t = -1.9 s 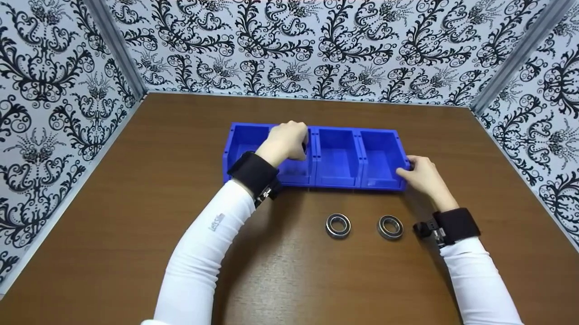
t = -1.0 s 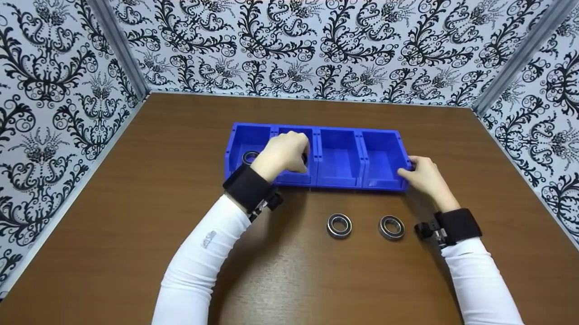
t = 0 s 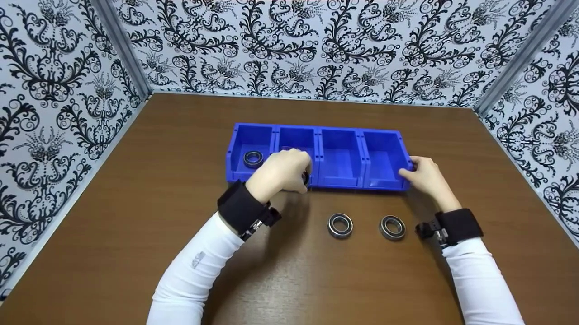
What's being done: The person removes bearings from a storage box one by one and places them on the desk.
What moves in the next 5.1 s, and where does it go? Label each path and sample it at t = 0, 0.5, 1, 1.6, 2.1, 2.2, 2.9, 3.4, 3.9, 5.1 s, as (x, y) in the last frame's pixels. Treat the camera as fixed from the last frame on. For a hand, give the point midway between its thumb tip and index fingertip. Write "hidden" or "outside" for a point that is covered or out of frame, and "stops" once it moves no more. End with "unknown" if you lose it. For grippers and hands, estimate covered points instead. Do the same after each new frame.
black and silver ball bearing: (304, 178) (303, 186) (302, 194) (300, 204) (301, 208) (301, 209) (299, 216) (299, 219) stops
left hand: (306, 185) (305, 193) (303, 202) (302, 212) (303, 217) (303, 218) (300, 224) (300, 226) stops

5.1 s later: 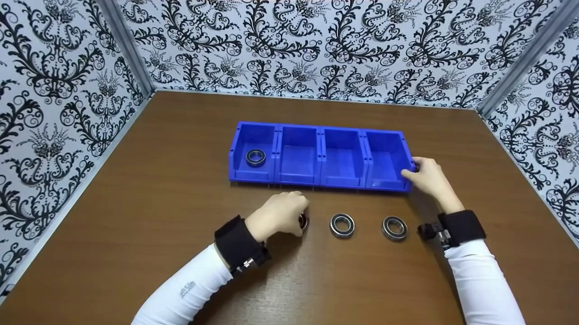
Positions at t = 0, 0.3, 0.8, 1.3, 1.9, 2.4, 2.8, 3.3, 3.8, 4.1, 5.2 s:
left hand: (301, 228) (301, 229) (302, 229) (303, 229) (303, 229) (302, 226) (298, 222) (288, 214) (278, 202) (275, 193) (267, 162)

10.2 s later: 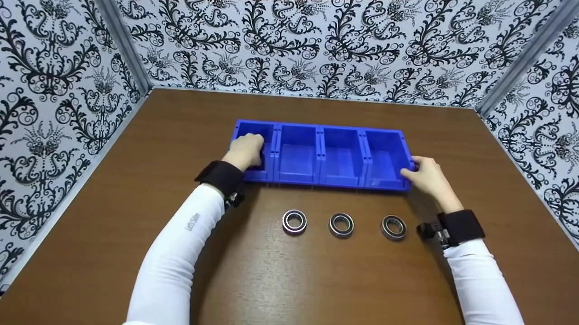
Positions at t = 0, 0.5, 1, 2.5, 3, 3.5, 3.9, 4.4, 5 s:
black and silver ball bearing: (261, 154) (261, 152) (261, 149) (261, 144) (261, 142) (261, 141) (260, 142) (257, 144) (254, 147)

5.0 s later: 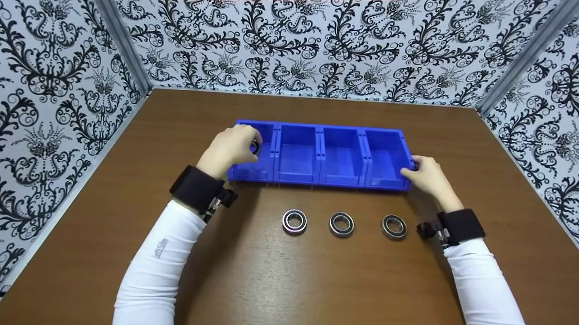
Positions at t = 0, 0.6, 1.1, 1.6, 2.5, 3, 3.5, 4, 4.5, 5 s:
black and silver ball bearing: (254, 147) (252, 152) (252, 156) (250, 161) (249, 173) (249, 179) (250, 187) (249, 192) (248, 197) (247, 203)
left hand: (257, 153) (256, 159) (257, 164) (253, 170) (253, 180) (254, 187) (254, 194) (252, 200) (252, 205) (249, 212)

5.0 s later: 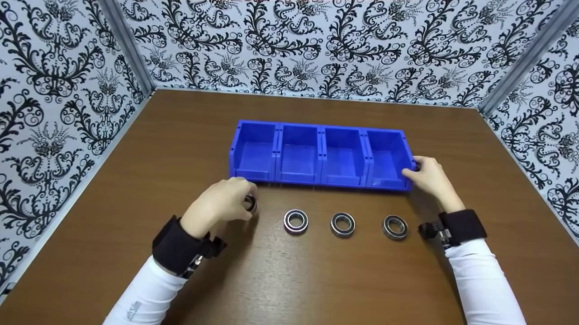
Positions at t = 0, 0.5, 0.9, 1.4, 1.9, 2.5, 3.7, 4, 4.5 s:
black and silver ball bearing: (249, 203) (248, 207) (247, 211) (246, 213) stops
left hand: (251, 212) (251, 215) (250, 219) (248, 222) stops

